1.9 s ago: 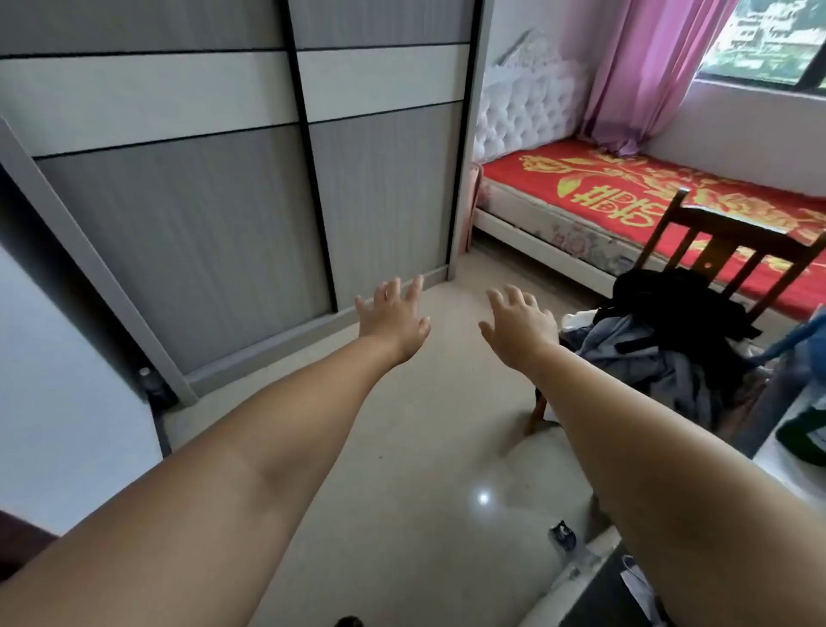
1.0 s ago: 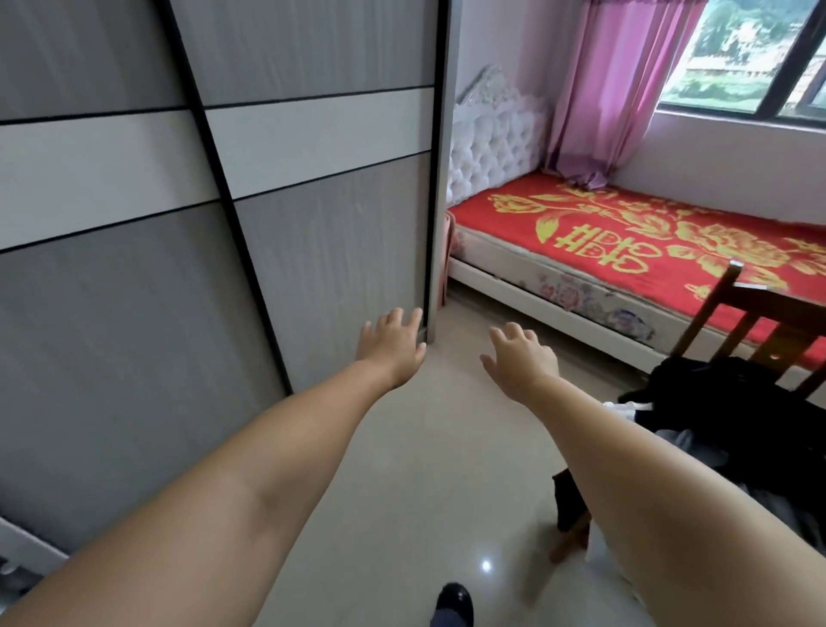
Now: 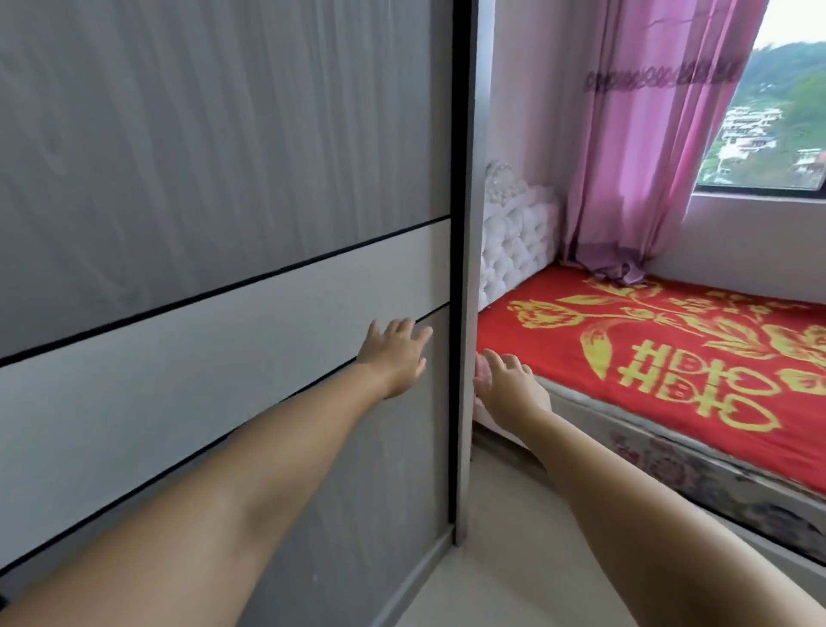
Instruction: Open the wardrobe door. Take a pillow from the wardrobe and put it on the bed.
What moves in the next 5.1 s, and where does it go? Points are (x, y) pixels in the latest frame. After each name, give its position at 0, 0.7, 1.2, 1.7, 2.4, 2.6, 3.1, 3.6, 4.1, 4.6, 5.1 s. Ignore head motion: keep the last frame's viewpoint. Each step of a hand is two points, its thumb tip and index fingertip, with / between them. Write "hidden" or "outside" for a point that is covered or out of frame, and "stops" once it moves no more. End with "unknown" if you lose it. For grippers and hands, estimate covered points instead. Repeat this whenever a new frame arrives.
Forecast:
gray sliding wardrobe door with white stripe: (258, 346) (318, 283) (295, 303) (158, 367) outside outside outside outside outside hidden hidden
left hand: (422, 355)/(425, 324) (445, 265)/(454, 255) (429, 278)/(440, 261) (341, 307)/(350, 298) (137, 406)/(141, 414) (78, 449)/(87, 448) outside (189, 447)/(174, 439) (323, 401)/(307, 394) (297, 438)/(282, 432) (277, 465)/(267, 450)
right hand: (476, 379)/(485, 351) (438, 287)/(453, 292) (422, 294)/(442, 294) (345, 342)/(361, 336) (174, 450)/(205, 451) (118, 481)/(157, 483) (20, 534)/(73, 531) (240, 439)/(254, 438) (366, 376)/(360, 362) (328, 413)/(328, 402) (313, 436)/(311, 425)

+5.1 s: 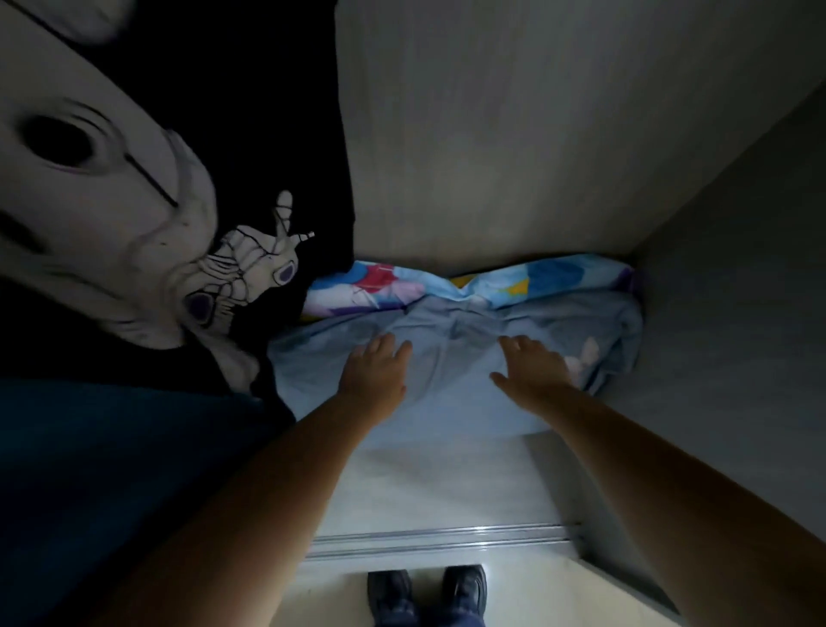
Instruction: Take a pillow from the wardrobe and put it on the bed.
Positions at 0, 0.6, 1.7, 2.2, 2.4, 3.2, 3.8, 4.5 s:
blue-gray pillow with butterfly: (449, 365) (452, 377) (532, 572) outside hidden hidden hidden hidden
left hand: (404, 381)/(407, 336) (411, 381)/(397, 343) (467, 477)/(475, 452) outside unknown
right hand: (490, 371)/(502, 336) (490, 376)/(496, 334) (598, 625)/(603, 574) outside unknown

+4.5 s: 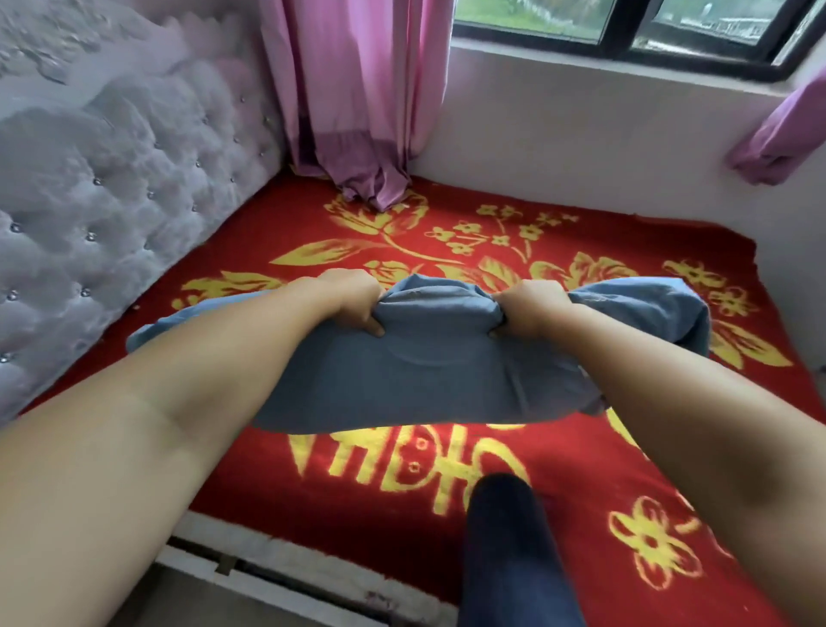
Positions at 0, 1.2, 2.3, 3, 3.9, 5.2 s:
blue-gray pillow with butterfly: (436, 356) (401, 220) (399, 136) (327, 151) (308, 167) (310, 174)
left hand: (383, 334)/(372, 314) (364, 185)/(355, 181) (373, 122)/(360, 124) (293, 137)/(282, 141) (260, 148)/(251, 161) (265, 209)/(258, 237)
right hand: (483, 317)/(490, 308) (430, 176)/(436, 176) (414, 95)/(404, 91) (331, 108)/(332, 105) (285, 133)/(272, 132) (315, 159)/(304, 153)

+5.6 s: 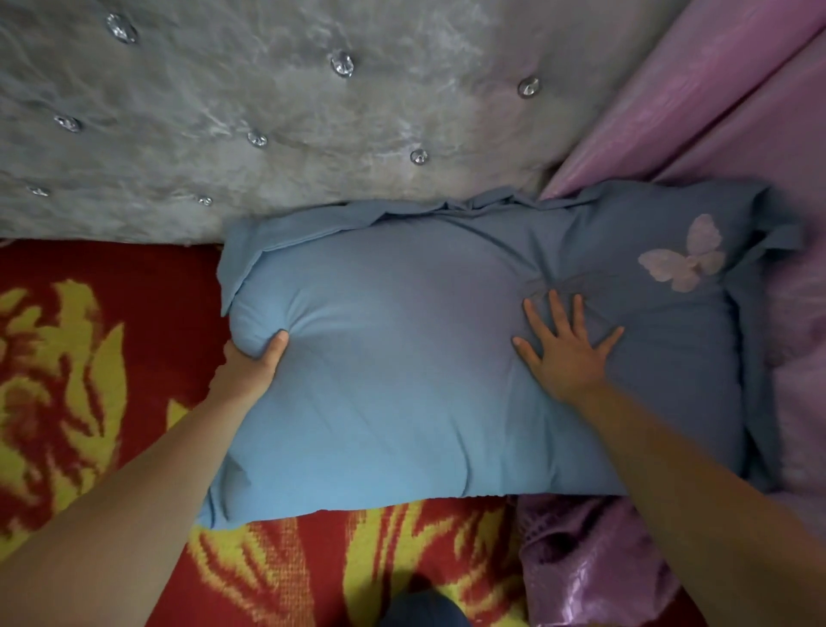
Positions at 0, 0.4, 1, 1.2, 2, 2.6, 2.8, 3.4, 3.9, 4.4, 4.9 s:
blue-gray pillow with butterfly: (478, 352) (445, 356) stops
left hand: (285, 333)/(234, 345) (361, 279)/(335, 247) outside outside (761, 454)/(702, 291) outside unknown
right hand: (515, 338)/(526, 300) (546, 318)/(551, 282) (554, 216)/(551, 190) (535, 70)/(553, 41) unknown

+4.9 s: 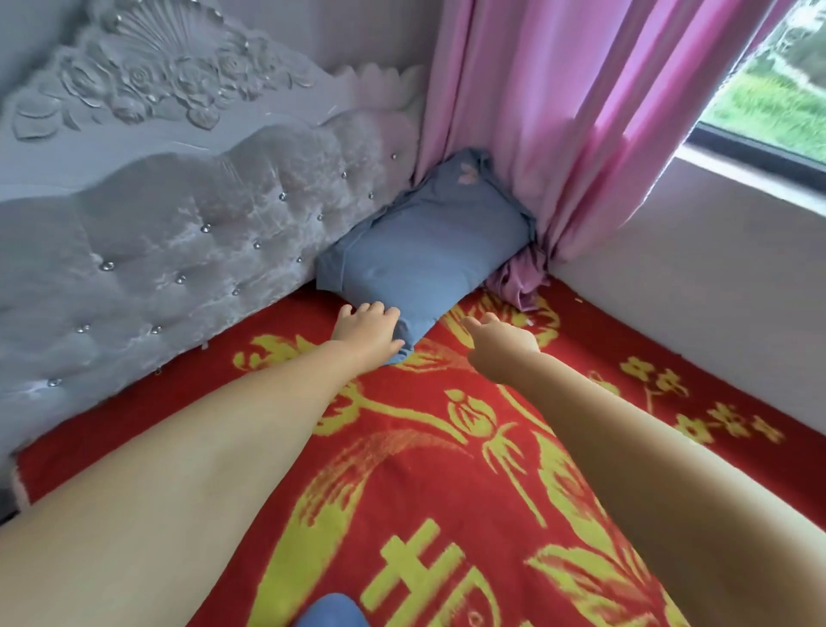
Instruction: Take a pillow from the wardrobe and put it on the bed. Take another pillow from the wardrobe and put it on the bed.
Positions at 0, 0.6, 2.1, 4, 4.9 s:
left hand: (402, 336)/(391, 317) (303, 415)/(282, 394) unknown
right hand: (479, 343)/(464, 318) (389, 390)/(372, 373) unknown

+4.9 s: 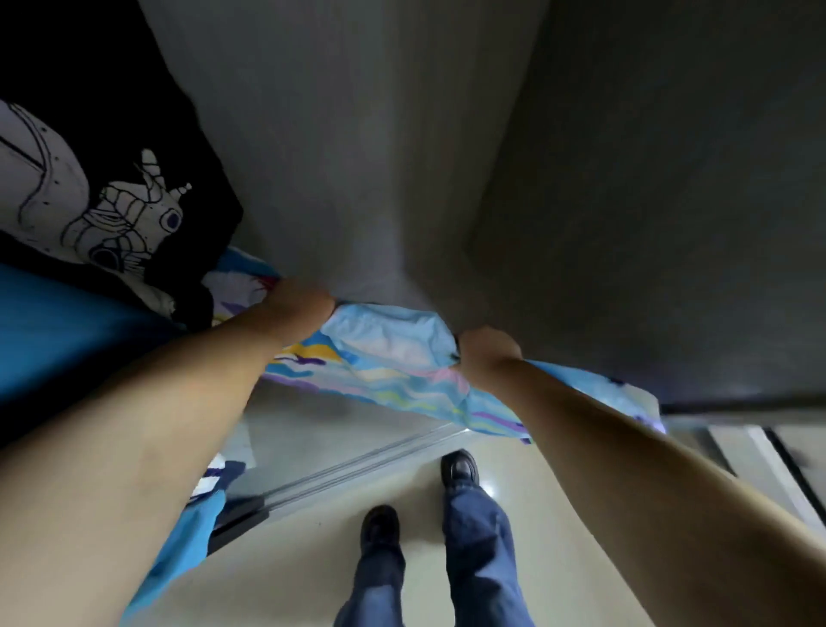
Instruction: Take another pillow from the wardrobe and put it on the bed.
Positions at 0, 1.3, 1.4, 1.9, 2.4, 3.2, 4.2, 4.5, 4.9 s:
multicolored feather-print pillow: (394, 362) outside outside outside outside outside outside outside outside
left hand: (313, 314)/(310, 317) outside outside outside outside outside outside outside outside
right hand: (460, 353)/(463, 344) outside outside outside outside outside outside outside outside

